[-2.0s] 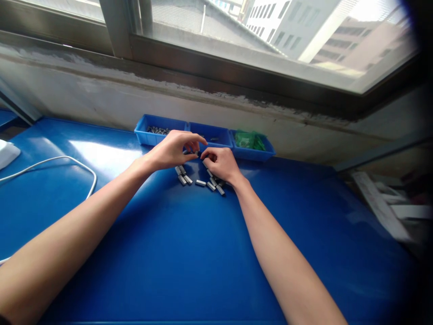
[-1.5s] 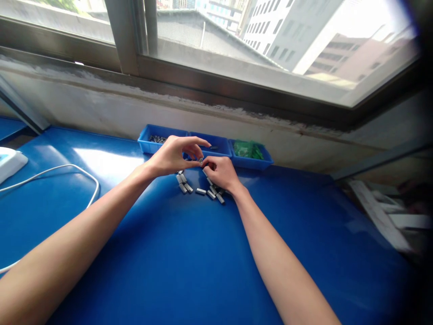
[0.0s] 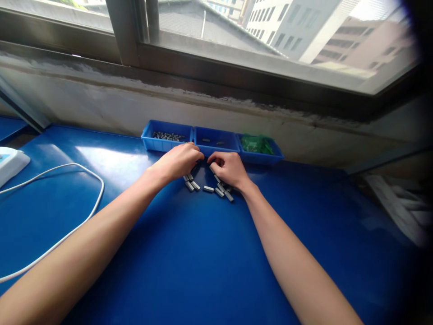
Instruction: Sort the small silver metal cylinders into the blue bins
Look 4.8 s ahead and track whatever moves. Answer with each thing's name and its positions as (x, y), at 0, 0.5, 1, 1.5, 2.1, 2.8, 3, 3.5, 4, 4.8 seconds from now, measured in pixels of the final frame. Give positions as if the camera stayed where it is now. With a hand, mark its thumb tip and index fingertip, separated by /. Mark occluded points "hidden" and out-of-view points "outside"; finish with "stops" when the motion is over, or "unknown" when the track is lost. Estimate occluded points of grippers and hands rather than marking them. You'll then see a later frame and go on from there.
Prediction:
small silver metal piece: (201, 158) (204, 160) (212, 163) (189, 133) hidden hidden hidden hidden hidden hidden
small silver metal piece: hidden hidden hidden (203, 158) (202, 159) (202, 160) (202, 160) (209, 153) (205, 139) hidden
left hand: (194, 162)/(202, 165) (201, 162)/(210, 159) (212, 166)/(217, 158) (188, 137)/(192, 135) (201, 154)/(208, 155) (194, 161)/(201, 163) (200, 160)/(206, 160) (216, 155)/(211, 150) (207, 143)/(203, 140) (180, 155)/(181, 160)
right hand: (214, 164)/(208, 165) (213, 164)/(208, 164) (213, 163)/(210, 164) (214, 163)/(208, 164) (213, 163)/(207, 163) (213, 163)/(207, 163) (213, 163)/(207, 163) (213, 162)/(207, 163) (213, 164)/(208, 165) (241, 159)/(234, 162)

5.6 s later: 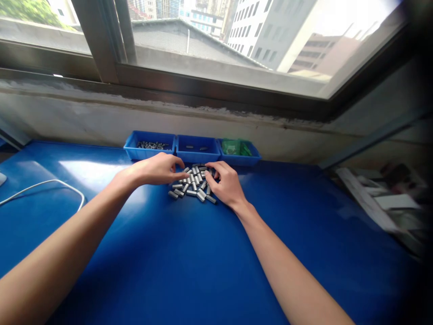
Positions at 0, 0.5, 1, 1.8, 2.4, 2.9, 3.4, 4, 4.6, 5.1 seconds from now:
silver metal cylinder: hidden hidden hidden (179, 173) (189, 167) (204, 155) (208, 151) hidden hidden hidden
silver metal cylinder: hidden hidden hidden hidden hidden hidden hidden (176, 182) (181, 164) (187, 167)
left hand: (191, 177)/(184, 171) (182, 195)/(189, 180) (178, 191)/(181, 190) (182, 181)/(181, 182) (190, 170)/(185, 161) (185, 159)/(178, 158) (179, 187)/(183, 182) (180, 185)/(184, 182) (189, 169)/(183, 157) (188, 168)/(184, 159)
right hand: (207, 171)/(204, 166) (201, 184)/(208, 178) (200, 169)/(202, 173) (192, 173)/(197, 179) (193, 175)/(189, 165) (205, 160)/(204, 157) (208, 155)/(210, 151) (204, 159)/(201, 158) (200, 165)/(197, 157) (191, 172)/(188, 164)

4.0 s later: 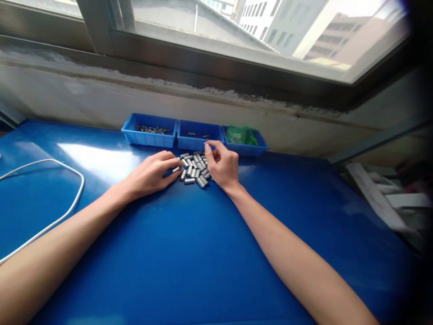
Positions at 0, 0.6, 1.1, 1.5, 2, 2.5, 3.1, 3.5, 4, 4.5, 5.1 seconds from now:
silver metal cylinder: (176, 169) (182, 149) (188, 153) (207, 139) (211, 138) hidden hidden hidden hidden hidden hidden
silver metal cylinder: hidden hidden hidden hidden hidden (188, 173) (185, 152) (187, 152) (189, 155) (209, 139) hidden
left hand: (180, 172)/(184, 169) (190, 154)/(184, 142) (189, 154)/(185, 145) (193, 166)/(186, 161) (189, 179)/(190, 176) (192, 179)/(192, 176) (187, 155)/(182, 151) (187, 155)/(183, 152) (190, 157)/(184, 154) (186, 163)/(184, 158) (177, 158)/(181, 157)
right hand: (206, 146)/(203, 145) (202, 152)/(199, 144) (192, 159)/(189, 151) (208, 143)/(208, 140) (214, 141)/(214, 138) (213, 142)/(213, 137) (209, 145)/(207, 141) (196, 160)/(192, 150) (191, 159)/(189, 156) (210, 142)/(211, 140) (209, 142)/(210, 137)

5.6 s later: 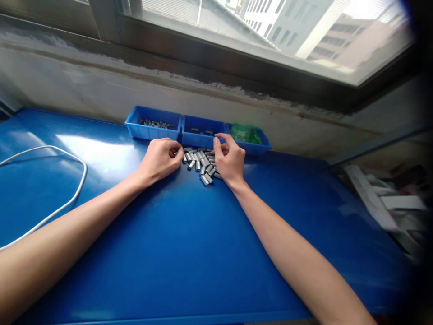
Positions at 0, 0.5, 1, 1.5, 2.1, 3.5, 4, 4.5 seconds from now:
silver metal cylinder: (177, 153) (178, 144) (189, 146) (191, 146) (214, 134) hidden hidden hidden
silver metal cylinder: hidden hidden hidden hidden (187, 156) (180, 144) (189, 146) (193, 150)
left hand: (182, 151)/(184, 153) (178, 145)/(184, 138) (193, 149)/(188, 140) (194, 148)/(188, 138) (189, 154)/(189, 154) (180, 139)/(179, 126) (192, 147)/(185, 135) (197, 153)/(187, 145)
right hand: (215, 138)/(214, 137) (216, 138)/(214, 137) (200, 158)/(195, 149) (194, 158)/(193, 149) (215, 138)/(214, 136) (215, 138)/(213, 138) (203, 150)/(202, 139) (196, 156)/(193, 149)

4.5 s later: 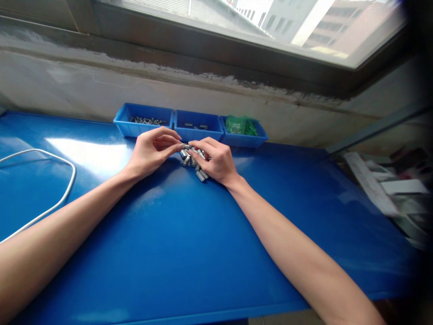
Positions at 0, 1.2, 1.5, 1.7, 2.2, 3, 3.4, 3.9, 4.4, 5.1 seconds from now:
pile of silver metal cylinders: (196, 163) (196, 163) (196, 163) (196, 163) (196, 163) (196, 163) (196, 163) (196, 163) (204, 159) (200, 156)
silver metal cylinder: hidden (181, 156) (180, 146) (178, 139) (180, 141) (183, 144) (185, 146) (211, 127) hidden hidden
left hand: (190, 148)/(180, 141) (181, 160)/(186, 155) (183, 148)/(184, 146) (183, 140)/(179, 146) (186, 142)/(179, 143) (186, 141)/(178, 144) (189, 145)/(181, 148) (185, 147)/(186, 145) (195, 175)/(207, 167) (193, 163)/(194, 160)
right hand: (189, 152)/(187, 145) (209, 131)/(208, 130) (211, 131)/(209, 131) (210, 132)/(207, 133) (205, 135)/(203, 136) (189, 156)/(188, 147) (188, 154)/(186, 149) (211, 132)/(212, 130) (214, 130)/(212, 129) (216, 128)/(212, 131)

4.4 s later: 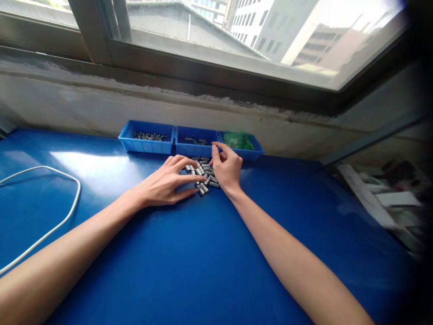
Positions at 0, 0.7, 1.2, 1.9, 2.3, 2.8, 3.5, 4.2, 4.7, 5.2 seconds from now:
silver metal cylinder: hidden (190, 171) (186, 156) (188, 161) (196, 152) hidden hidden hidden hidden hidden
silver metal cylinder: hidden hidden hidden hidden hidden hidden (185, 169) (184, 158) (188, 161) (209, 143)
left hand: (195, 189)/(206, 180) (193, 177)/(194, 173) (189, 154)/(182, 165) (191, 164)/(187, 162) (190, 160)/(187, 156) (194, 182)/(194, 179) (192, 172)/(190, 169) (189, 158)/(183, 154) (190, 162)/(183, 158) (188, 173)/(188, 170)
right hand: (212, 145)/(211, 144) (215, 144)/(211, 146) (209, 148)/(205, 147) (192, 164)/(189, 158) (197, 156)/(197, 153) (212, 144)/(211, 143) (203, 150)/(200, 149) (195, 161)/(194, 154) (188, 168)/(185, 162) (211, 145)/(212, 145)

